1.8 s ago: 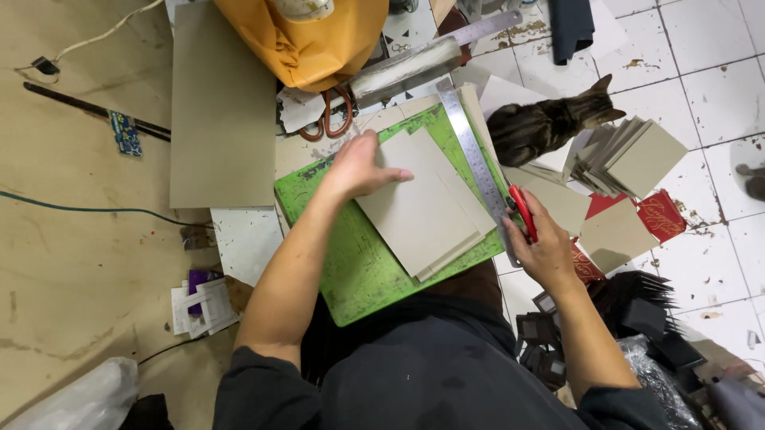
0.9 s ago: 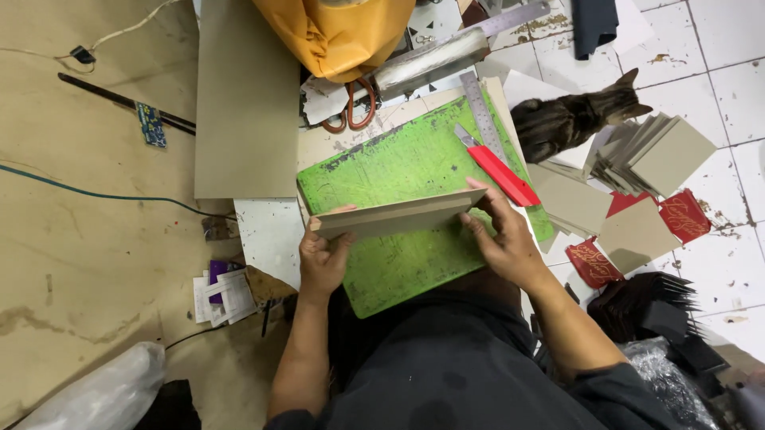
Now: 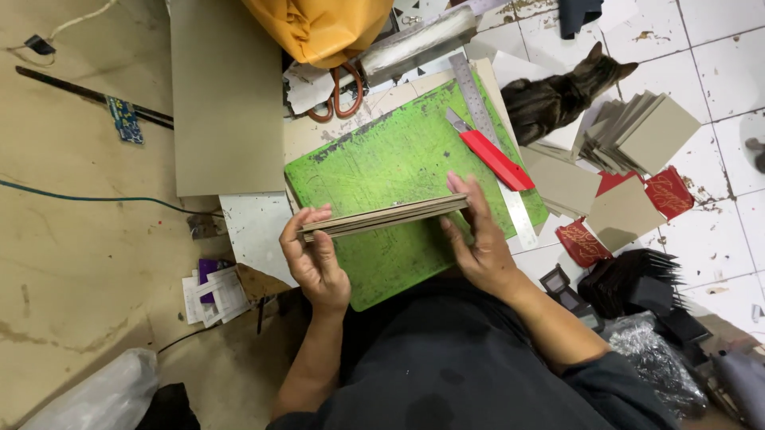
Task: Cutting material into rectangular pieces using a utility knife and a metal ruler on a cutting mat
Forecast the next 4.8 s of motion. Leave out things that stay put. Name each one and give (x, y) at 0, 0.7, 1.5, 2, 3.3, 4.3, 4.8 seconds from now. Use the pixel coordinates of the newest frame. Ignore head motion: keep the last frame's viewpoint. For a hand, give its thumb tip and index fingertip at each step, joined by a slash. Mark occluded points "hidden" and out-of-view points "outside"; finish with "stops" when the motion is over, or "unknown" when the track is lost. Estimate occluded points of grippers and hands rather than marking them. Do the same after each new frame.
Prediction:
stack of small grey cardboard pieces: (385, 216) (388, 223) (371, 233) (370, 223) (364, 222) (661, 134) (661, 134)
single small grey cardboard piece: hidden hidden hidden hidden (381, 252) hidden (319, 214)
left hand: (319, 233)/(305, 211) (338, 237)/(308, 212) (327, 228)/(321, 208) (328, 229)/(300, 195) (330, 241)/(308, 210) unknown
right hand: (446, 221)/(472, 174) (449, 218)/(447, 185) (426, 253)/(418, 238) (419, 229)/(404, 223) (423, 226)/(414, 203) (735, 184)/(715, 188) (607, 193)/(613, 185)

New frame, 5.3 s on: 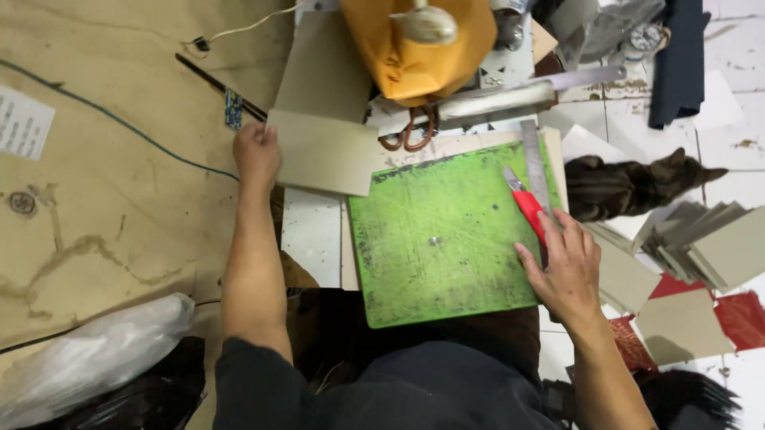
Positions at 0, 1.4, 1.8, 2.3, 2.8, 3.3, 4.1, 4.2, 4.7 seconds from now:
red utility knife: (530, 209) (530, 209) (530, 209) (530, 209) (530, 209) (530, 209) (680, 234) (697, 243) (507, 206)
metal ruler: (539, 191) (539, 191) (539, 191) (539, 191) (539, 191) (539, 191) (655, 243) (670, 242) (503, 208)
single small grey cardboard piece: (320, 153) (354, 323) (416, 249) (414, 264) (422, 262) (390, 274) hidden hidden hidden
large grey cardboard sheets: (325, 72) (334, 222) (413, 189) (421, 201) (435, 214) (406, 206) (468, 237) (462, 232) (466, 223)
left hand: (273, 127)/(268, 127) (299, 300)/(301, 313) (355, 258)/(348, 248) (364, 271)/(341, 251) (360, 267)/(349, 253) (336, 264)/(328, 252) (395, 212)/(400, 211) (402, 209)/(406, 208) (412, 190)/(403, 189)
right hand: (521, 247)/(542, 214) (442, 305)/(443, 270) (485, 259)/(482, 246) (476, 270)/(484, 236) (483, 268)/(487, 239) (478, 299)/(472, 280) (654, 249)/(656, 251) (657, 253)/(659, 261) (524, 233)/(516, 216)

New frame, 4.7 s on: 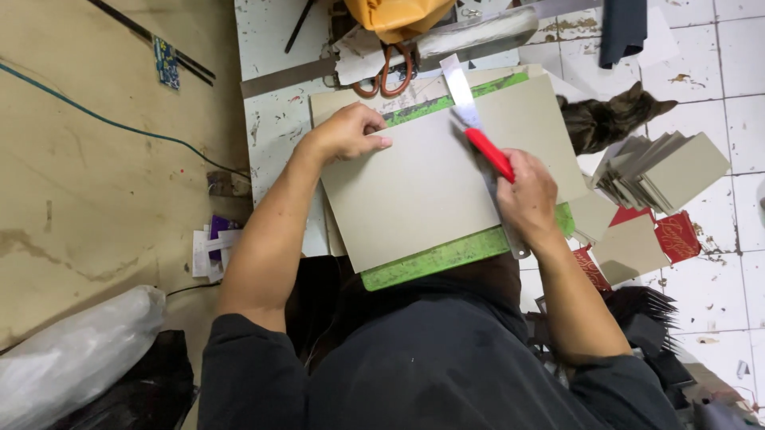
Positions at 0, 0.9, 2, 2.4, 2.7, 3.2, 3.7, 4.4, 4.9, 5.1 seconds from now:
red utility knife: (488, 150) (547, 131) (513, 215) (504, 226) (455, 254) (431, 251) (428, 248) stops
metal ruler: (484, 153) (486, 159) (482, 150) (481, 154) (419, 187) (407, 190) stops
left hand: (390, 143)/(378, 143) (323, 216)/(306, 194) (398, 214)/(382, 152) (393, 214)/(382, 155) (395, 214)/(376, 157) (396, 214)/(380, 140) stops
right hand: (509, 177)/(499, 160) (552, 148)/(567, 149) (510, 235)/(535, 235) (493, 254)/(517, 224) (439, 281)/(455, 241) (437, 283)/(438, 243) (437, 283)/(437, 240) stops

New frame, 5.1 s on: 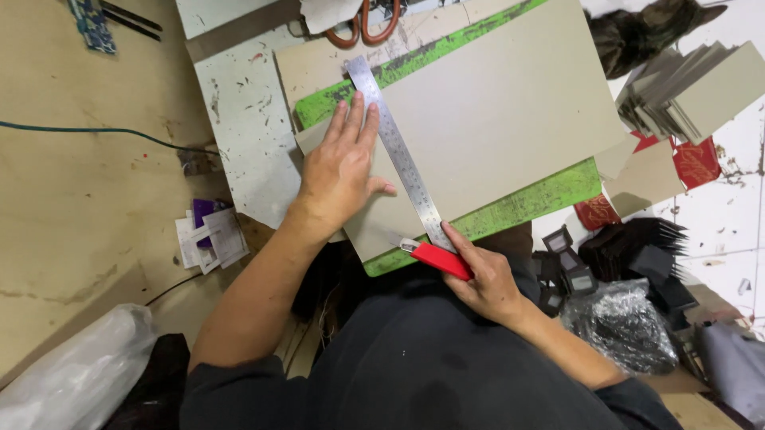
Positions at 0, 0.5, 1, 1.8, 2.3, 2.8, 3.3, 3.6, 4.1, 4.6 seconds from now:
red utility knife: (438, 258) (438, 257) (438, 258) (428, 137) (398, 117) (463, 243) (430, 143) (398, 110) (455, 228) (479, 196)
metal ruler: (402, 160) (401, 158) (403, 160) (409, 175) (408, 177) (408, 167) (411, 177) (408, 177) (409, 169) (409, 179)
left hand: (391, 195)/(373, 109) (392, 196)/(373, 109) (396, 196)/(374, 108) (420, 208)/(376, 114) (405, 197)/(380, 114) (427, 203)/(383, 112) (421, 207)/(381, 116) (419, 207)/(379, 116) (425, 204)/(383, 111) (425, 206)/(382, 113)
right hand: (444, 267)/(442, 222) (445, 268)/(443, 226) (446, 269)/(444, 225) (442, 181)/(438, 136) (424, 164)/(406, 117) (486, 304)/(471, 245) (458, 202)/(441, 141) (429, 161)/(407, 113) (481, 287)/(462, 226) (510, 263)/(481, 195)

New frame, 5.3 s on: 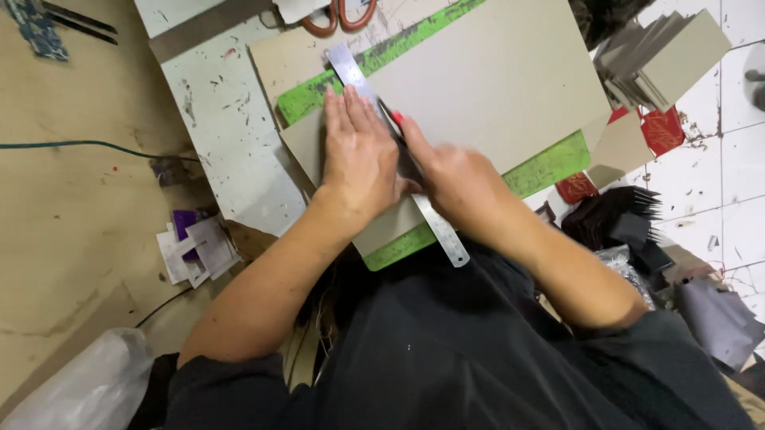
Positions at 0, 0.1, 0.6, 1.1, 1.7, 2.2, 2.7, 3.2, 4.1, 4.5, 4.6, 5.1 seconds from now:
red utility knife: (398, 121) (428, 169) (476, 191) (383, 98) (471, 242) (384, 84) (464, 236) (404, 115) (465, 242) (391, 97) (382, 88) (464, 238)
left hand: (405, 185)/(370, 103) (411, 190)/(368, 102) (418, 190)/(368, 97) (404, 185)/(368, 103) (417, 191)/(366, 100) (415, 190)/(368, 99) (422, 192)/(370, 99) stops
right hand: (418, 177)/(405, 124) (451, 227)/(435, 171) (505, 251)/(481, 186) (417, 148)/(390, 96) (517, 303)/(484, 243) (423, 137)/(396, 84) (502, 294)/(473, 235) (444, 171)/(414, 112) (508, 302)/(476, 241) (420, 156)/(403, 94) (418, 141)/(391, 86) (495, 294)/(473, 236)

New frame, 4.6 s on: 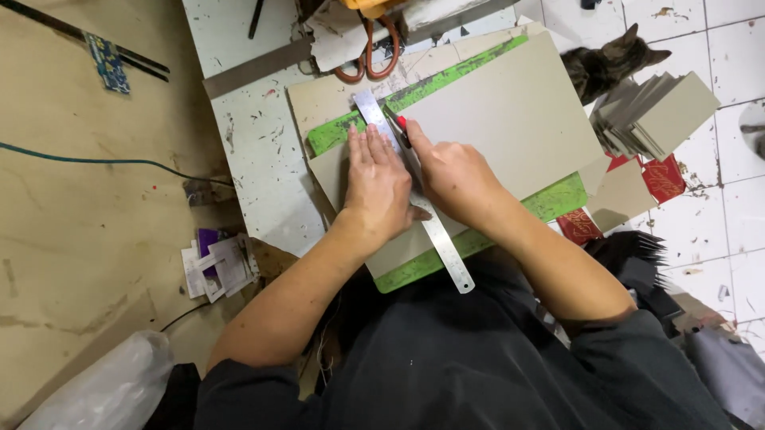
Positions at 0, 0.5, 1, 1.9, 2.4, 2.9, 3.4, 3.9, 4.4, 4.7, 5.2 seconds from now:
red utility knife: (402, 124) (471, 263) (425, 152) (474, 268) (398, 135) (470, 264) (405, 135) (445, 219) (503, 223) (508, 191) (566, 189)
metal ruler: (415, 195) (414, 188) (416, 198) (413, 195) (413, 197) (414, 194) (414, 202) (413, 194) (452, 160) (483, 126) (547, 117)
stack of small grey cardboard pieces: hidden hidden hidden hidden hidden hidden hidden hidden (391, 216) (385, 239) (491, 245)
left hand: (428, 218)/(388, 136) (433, 220)/(389, 136) (425, 223)/(387, 142) (429, 223)/(386, 139) (423, 221)/(387, 143) (426, 225)/(386, 144) (422, 223)/(385, 144) (422, 223)/(383, 144) (383, 200)/(338, 152) (346, 208)/(336, 205) (433, 203)/(434, 188)
right hand: (431, 171)/(409, 123) (500, 318)/(479, 260) (453, 201)/(432, 151) (518, 327)/(486, 267) (429, 178)/(407, 136) (501, 320)/(479, 263) (432, 181)/(413, 135) (473, 267)/(455, 217) (496, 251)/(506, 219) (507, 212)/(522, 183) (551, 259)/(533, 226)

